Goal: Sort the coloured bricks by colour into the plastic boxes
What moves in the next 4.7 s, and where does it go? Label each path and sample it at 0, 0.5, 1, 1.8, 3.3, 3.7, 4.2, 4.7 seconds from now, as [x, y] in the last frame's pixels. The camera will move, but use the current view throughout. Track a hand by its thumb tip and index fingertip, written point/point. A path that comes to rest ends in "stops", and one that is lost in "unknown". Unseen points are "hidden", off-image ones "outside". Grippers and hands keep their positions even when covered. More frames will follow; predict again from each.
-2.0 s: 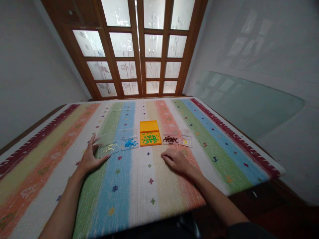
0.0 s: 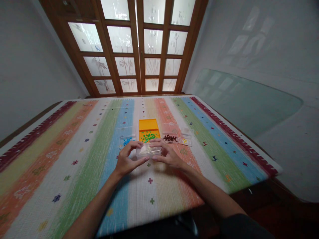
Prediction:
clear plastic box with cream bricks: [149, 150] [149, 151] [150, 152] [148, 157] [151, 163] stops
clear plastic box with blue bricks: [128, 139] [128, 139] [128, 139] [128, 139] [127, 140] [129, 142] [151, 148] [150, 150]
left hand: [148, 157]/[141, 149] [148, 158]/[141, 152] [149, 160]/[143, 152] [148, 162]/[144, 153] [125, 147]/[120, 130] [128, 148]/[120, 134] [145, 153]/[140, 144] [145, 154]/[142, 147]
right hand: [153, 160]/[150, 149] [156, 147]/[151, 144] [152, 154]/[151, 149] [155, 163]/[153, 142] [157, 165]/[153, 145] [154, 160]/[153, 140] [157, 158]/[155, 134] [159, 142]/[157, 140]

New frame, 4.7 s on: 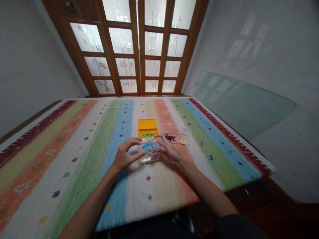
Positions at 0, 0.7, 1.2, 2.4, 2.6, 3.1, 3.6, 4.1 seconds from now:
clear plastic box with blue bricks: [149, 145] [149, 145] [149, 146] [150, 146] [150, 146] [148, 147] [148, 148] [148, 152]
left hand: [144, 152]/[141, 145] [145, 152]/[142, 147] [145, 154]/[144, 146] [145, 155]/[148, 146] [145, 154]/[148, 145] [144, 155]/[146, 143] [144, 156]/[144, 144] [144, 160]/[144, 146]
right hand: [158, 140]/[155, 138] [154, 146]/[155, 139] [155, 146]/[155, 139] [154, 147]/[156, 139] [154, 147]/[155, 139] [153, 150]/[155, 141] [153, 151]/[155, 140] [155, 159]/[154, 146]

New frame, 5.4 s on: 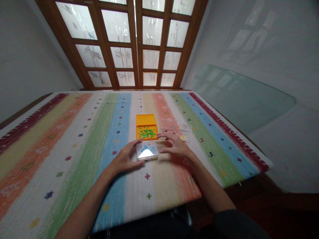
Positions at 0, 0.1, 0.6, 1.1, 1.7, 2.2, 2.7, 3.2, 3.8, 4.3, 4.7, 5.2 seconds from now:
clear plastic box with dark red bricks: [167, 129] [167, 129] [168, 132] [167, 129] [146, 140] [143, 143] [142, 145] [141, 146] [146, 151] [147, 150] [147, 151] [147, 156]
left hand: [142, 162]/[142, 140] [143, 163]/[141, 139] [139, 154]/[137, 138] [145, 153]/[137, 129] [145, 153]/[138, 127] [143, 150]/[138, 135] [143, 150]/[138, 139] [143, 151]/[139, 139] [144, 157]/[142, 142] stops
right hand: [159, 151]/[157, 138] [164, 139]/[163, 129] [173, 125]/[170, 123] [172, 120]/[169, 118] [151, 131]/[148, 126] [150, 151]/[145, 137] [150, 150]/[145, 142] [150, 151]/[145, 143] [156, 155]/[152, 142] [156, 156]/[150, 143] [155, 156]/[150, 143] [170, 139]/[171, 126]

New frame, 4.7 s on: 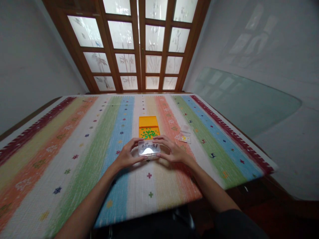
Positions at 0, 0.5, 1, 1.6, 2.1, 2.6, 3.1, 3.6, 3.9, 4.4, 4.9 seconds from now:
small clear box with yellow bricks: [185, 137] [185, 137] [185, 136] [165, 134] [146, 138] [145, 138] [146, 139] [148, 146] stops
left hand: [146, 158]/[144, 141] [146, 158]/[144, 141] [146, 158]/[143, 137] [150, 154]/[143, 126] [146, 146]/[141, 131] [145, 146]/[141, 139] [145, 147]/[142, 137] [144, 151]/[144, 140] [144, 152]/[143, 140] [134, 134]/[133, 124] [141, 143]/[137, 125]
right hand: [157, 156]/[152, 143] [171, 139]/[171, 126] [185, 131]/[189, 131] [167, 126]/[168, 128] [159, 124]/[151, 132] [151, 138]/[151, 134] [151, 143]/[149, 135] [154, 151]/[153, 141] [154, 152]/[152, 142] [163, 129]/[161, 127] [158, 142]/[155, 122]

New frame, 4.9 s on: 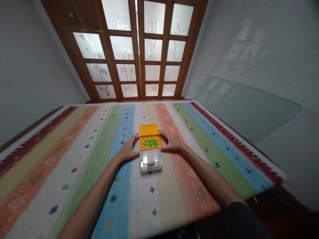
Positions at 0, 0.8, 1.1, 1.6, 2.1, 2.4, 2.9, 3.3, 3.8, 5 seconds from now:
orange-yellow hinged box with green bricks: [150, 141] [149, 133] [148, 133] [150, 132] [149, 132] [148, 131] [147, 131] [146, 131] [147, 131] [146, 143]
left hand: [142, 153]/[139, 134] [141, 143]/[136, 129] [141, 144]/[136, 128] [142, 144]/[137, 129] [140, 143]/[136, 128] [139, 142]/[135, 128] [139, 142]/[137, 131] [138, 141]/[135, 129] [135, 135]/[133, 127] [139, 149]/[140, 150]
right hand: [160, 152]/[156, 131] [162, 124]/[159, 122] [159, 123]/[155, 119] [160, 117]/[153, 118] [159, 117]/[151, 118] [160, 117]/[154, 119] [159, 122]/[158, 118] [156, 125]/[154, 125] [154, 131]/[155, 123] [154, 144]/[156, 144]

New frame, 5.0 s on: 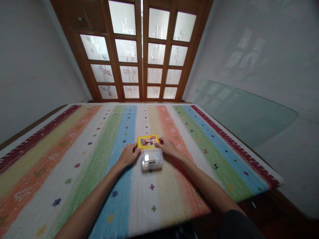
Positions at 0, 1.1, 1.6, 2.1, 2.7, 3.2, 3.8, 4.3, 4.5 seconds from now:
clear plastic box with dark red bricks: [152, 161] [152, 162] [153, 158] [149, 143] [148, 140] [148, 140] [151, 138] [168, 129] [174, 126]
small clear box with yellow bricks: [151, 155] [151, 155] [152, 152] [149, 137] [148, 135] [148, 135] [151, 133] [169, 125] [175, 122]
orange-yellow hinged box with green bricks: [149, 141] [149, 145] [149, 145] [149, 145] [149, 145] [149, 145] [151, 143] [168, 136] [173, 133]
left hand: [141, 148]/[141, 149] [146, 172]/[146, 152] [145, 169]/[145, 148] [142, 152]/[141, 137] [142, 149]/[141, 135] [140, 146]/[137, 137] [137, 153]/[132, 160] stops
right hand: [155, 144]/[157, 144] [160, 173]/[155, 147] [160, 169]/[155, 143] [157, 153]/[153, 131] [155, 149]/[152, 130] [157, 155]/[153, 129] [158, 152]/[158, 131] unknown

